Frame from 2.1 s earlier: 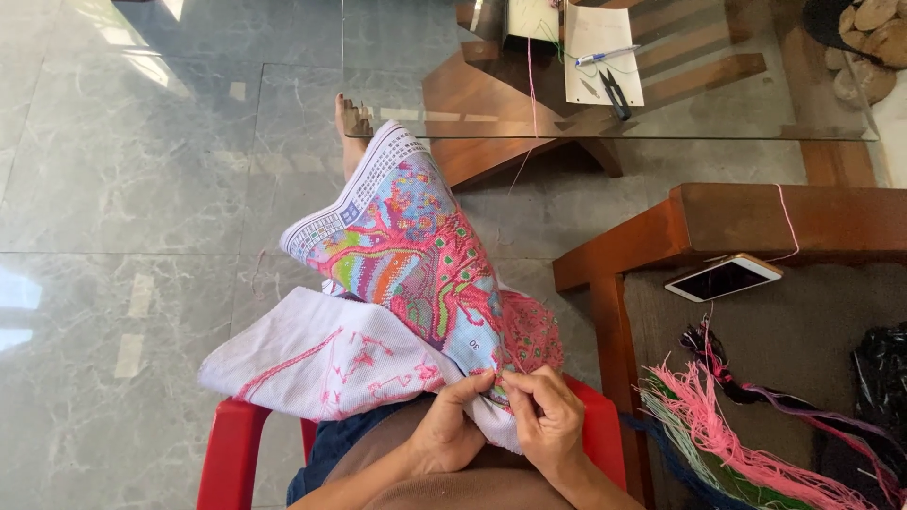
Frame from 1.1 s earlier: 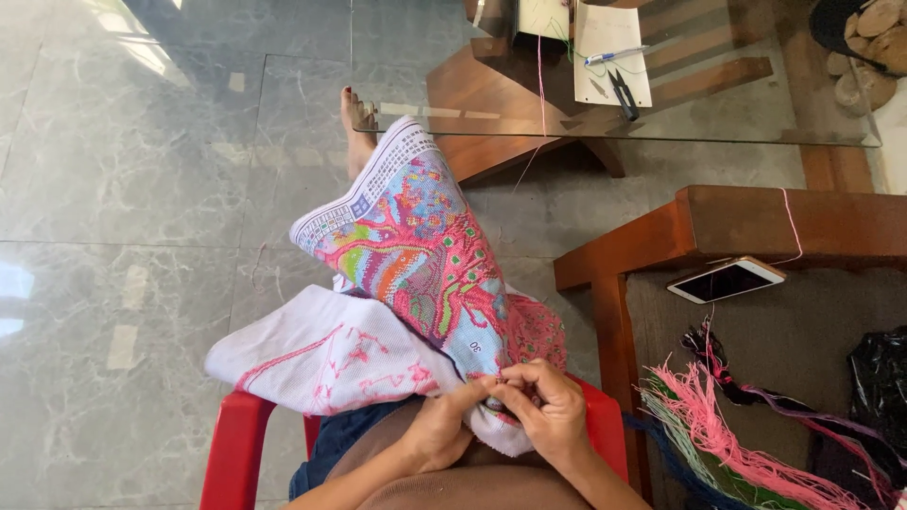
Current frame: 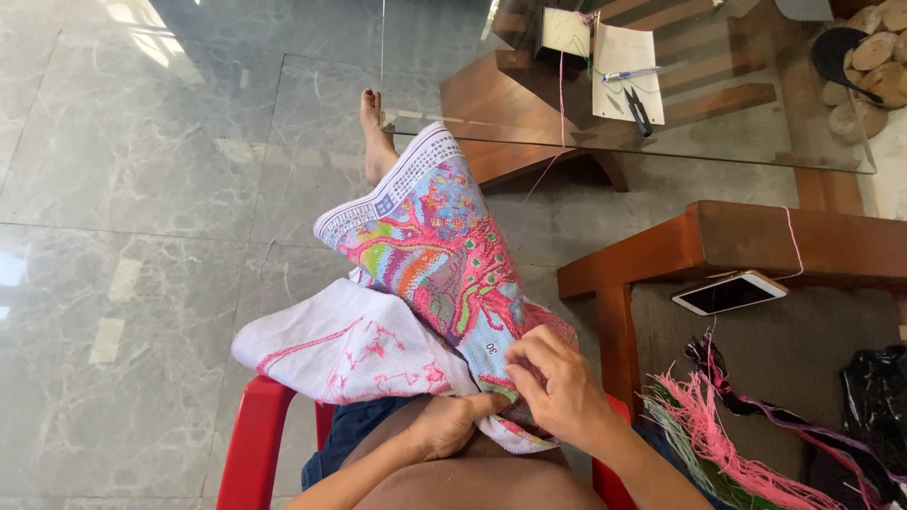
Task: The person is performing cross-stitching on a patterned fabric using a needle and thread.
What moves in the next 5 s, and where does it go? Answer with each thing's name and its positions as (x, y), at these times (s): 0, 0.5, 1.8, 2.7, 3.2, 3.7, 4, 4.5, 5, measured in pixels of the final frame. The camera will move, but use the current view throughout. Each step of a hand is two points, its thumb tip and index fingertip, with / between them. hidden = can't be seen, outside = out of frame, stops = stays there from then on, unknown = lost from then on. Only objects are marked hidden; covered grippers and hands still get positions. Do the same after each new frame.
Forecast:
patterned cross-stitch fabric: (435, 293) (434, 293) (442, 292) (444, 290) (449, 286) (452, 286) (450, 286) stops
needle with pink thread: (507, 367) (513, 347) (510, 426) (503, 447) (542, 371) (543, 369) (544, 367) (541, 367) (529, 373)
left hand: (509, 398)/(515, 370) (512, 401)/(518, 371) (500, 378)/(519, 363) (502, 378)/(518, 368) (526, 366)/(537, 366) (527, 365)/(540, 363) (526, 365)/(536, 363) (522, 364)/(529, 366) (515, 370)/(525, 368)
right hand: (508, 369)/(509, 364) (520, 336)/(516, 350) outside (504, 507)/outside (553, 379)/(551, 370) (554, 374)/(551, 367) (556, 373)/(552, 366) (550, 370)/(550, 366) (538, 377)/(537, 375)

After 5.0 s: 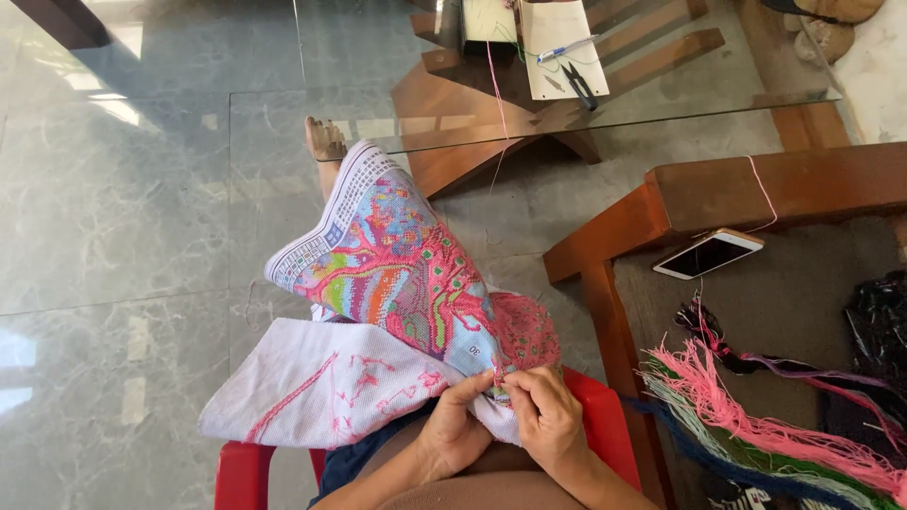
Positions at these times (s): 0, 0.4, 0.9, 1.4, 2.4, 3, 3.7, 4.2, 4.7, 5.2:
needle with pink thread: (500, 380) (497, 383) (477, 387) (467, 362) (470, 378) (465, 381) (462, 384) (473, 375) (460, 407) (486, 444)
left hand: (493, 376)/(503, 372) (487, 378)/(490, 379) (473, 395)/(489, 382) (474, 410)/(479, 372) (462, 398)/(479, 380) (462, 398)/(477, 380) (463, 397)/(479, 377) (470, 401)/(480, 372) (476, 408)/(474, 404) (484, 365)/(510, 354)
right hand: (510, 383)/(508, 380) (504, 387)/(503, 384) (481, 390)/(474, 367) (465, 337)/(467, 353) (480, 389)/(471, 382) (484, 383)/(468, 389) (471, 386)/(469, 389) (483, 388)/(475, 376) (465, 435)/(455, 428) (485, 483)/(491, 490)

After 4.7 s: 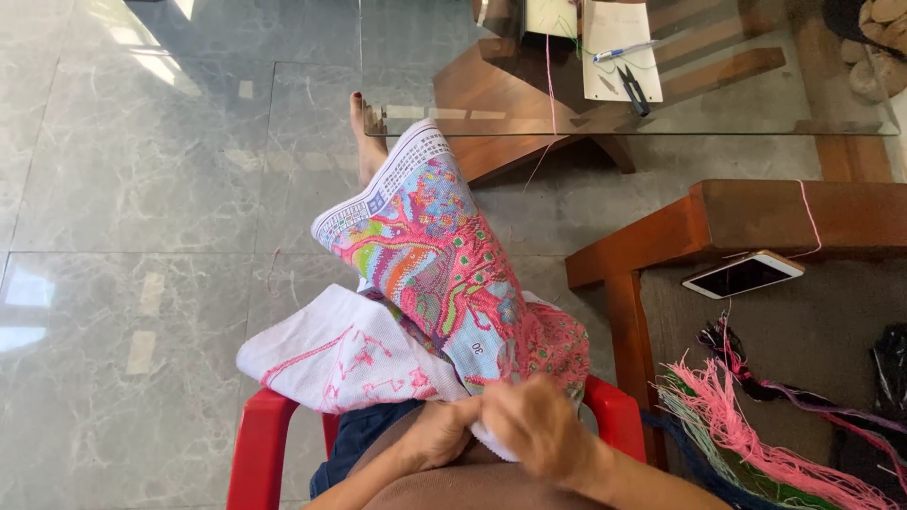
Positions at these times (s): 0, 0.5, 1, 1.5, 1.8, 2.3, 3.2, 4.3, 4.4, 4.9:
patterned cross-stitch fabric: (434, 290) (441, 285) (447, 283) stops
needle with pink thread: (490, 395) (512, 435) (543, 363) (549, 354) (549, 355) (550, 352) (550, 353) (546, 350) (544, 349) (532, 354)
left hand: (501, 399)/(499, 395) (515, 357)/(539, 350) (527, 353)/(537, 355) (531, 350)/(540, 352) (531, 350)/(539, 351) (530, 349)/(537, 352) (530, 349)/(539, 353) (530, 345)/(536, 342) (528, 346)/(532, 344) (519, 352)/(524, 349)
right hand: (493, 423)/(483, 415) (508, 473)/(512, 481) (553, 370)/(550, 363) (559, 360)/(556, 357) (557, 360)/(554, 361) (558, 356)/(553, 359) (557, 358)/(552, 360) (555, 356)/(550, 363) (554, 355)/(549, 362) (541, 361)/(534, 362)

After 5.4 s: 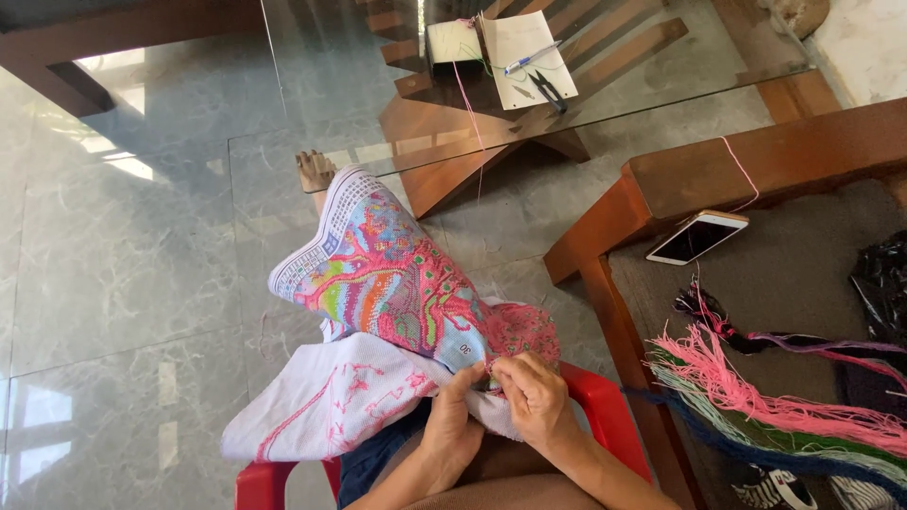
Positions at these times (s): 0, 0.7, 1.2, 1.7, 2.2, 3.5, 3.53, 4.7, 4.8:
needle with pink thread: (490, 368) (473, 395) (472, 385) (466, 369) (473, 323) (467, 378) (468, 378) (464, 414) (471, 419)
left hand: (483, 366)/(478, 365) (462, 397)/(479, 392) (464, 398)/(478, 382) (477, 411)/(484, 391) (470, 403)/(485, 380) (468, 399)/(478, 378) (468, 398)/(478, 379) (481, 409)/(482, 410) (485, 407)/(490, 401)
right hand: (500, 370)/(495, 367) (480, 407)/(476, 387) (476, 397)/(471, 372) (459, 355)/(461, 367) (488, 312)/(483, 320) (485, 378)/(474, 386) (483, 376)/(473, 386) (464, 444)/(458, 437) (468, 477)/(465, 478)

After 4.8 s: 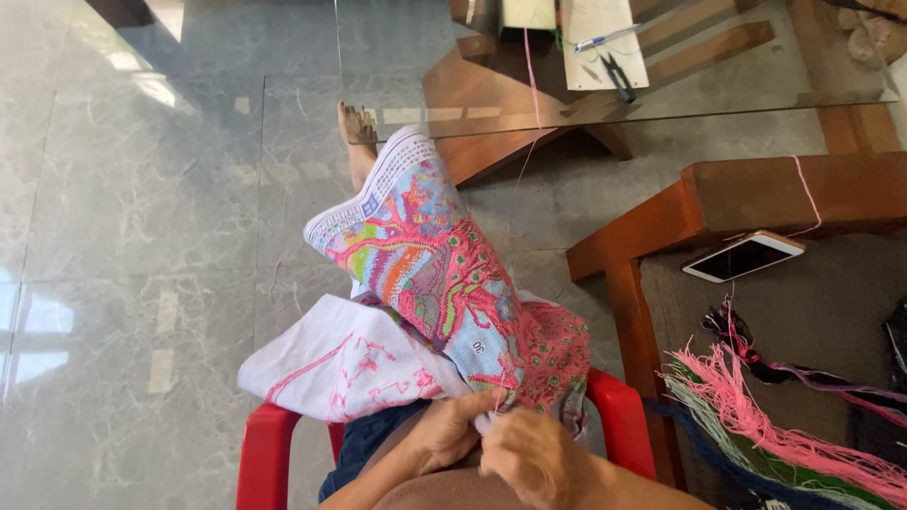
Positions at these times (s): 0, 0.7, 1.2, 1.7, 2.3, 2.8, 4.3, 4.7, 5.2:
needle with pink thread: (499, 407) (539, 366) (542, 356) (542, 353) (543, 354) (548, 350) (540, 356) (535, 361) (495, 375)
left hand: (503, 395)/(509, 389) (521, 355)/(535, 353) (523, 351)/(532, 355) (524, 351)/(532, 354) (526, 352)/(535, 352) (532, 346)/(538, 352) (526, 349)/(526, 355) (525, 353)/(524, 354) (484, 380)/(505, 373)
right hand: (490, 463)/(485, 463) (555, 373)/(551, 367) (554, 363)/(551, 358) (555, 358)/(552, 371) (553, 357)/(551, 367) (559, 360)/(553, 363) (547, 364)/(545, 364) (539, 365)/(542, 365) (500, 389)/(502, 366)

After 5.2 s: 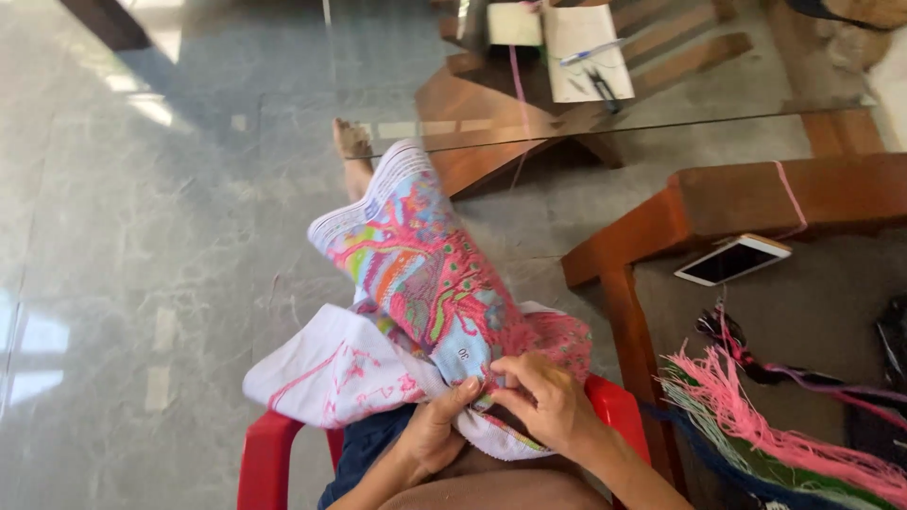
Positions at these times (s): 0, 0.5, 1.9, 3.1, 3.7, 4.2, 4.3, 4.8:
needle with pink thread: (489, 380) (484, 374) (488, 366) (484, 372) (477, 398) (497, 418) (500, 408) (509, 374)
left hand: (478, 384)/(500, 378) (481, 389)/(497, 383) (482, 387)/(493, 371) (482, 384)/(492, 361) (492, 404)/(494, 390) (488, 384)/(504, 372) (491, 382)/(504, 368) (500, 380)/(506, 366)
right hand: (494, 394)/(496, 371) (484, 360)/(484, 366) (510, 373)/(490, 371) (490, 376)/(483, 368) (485, 420)/(476, 412) (513, 455)/(498, 444) (518, 420)/(505, 414) (522, 377)/(515, 372)

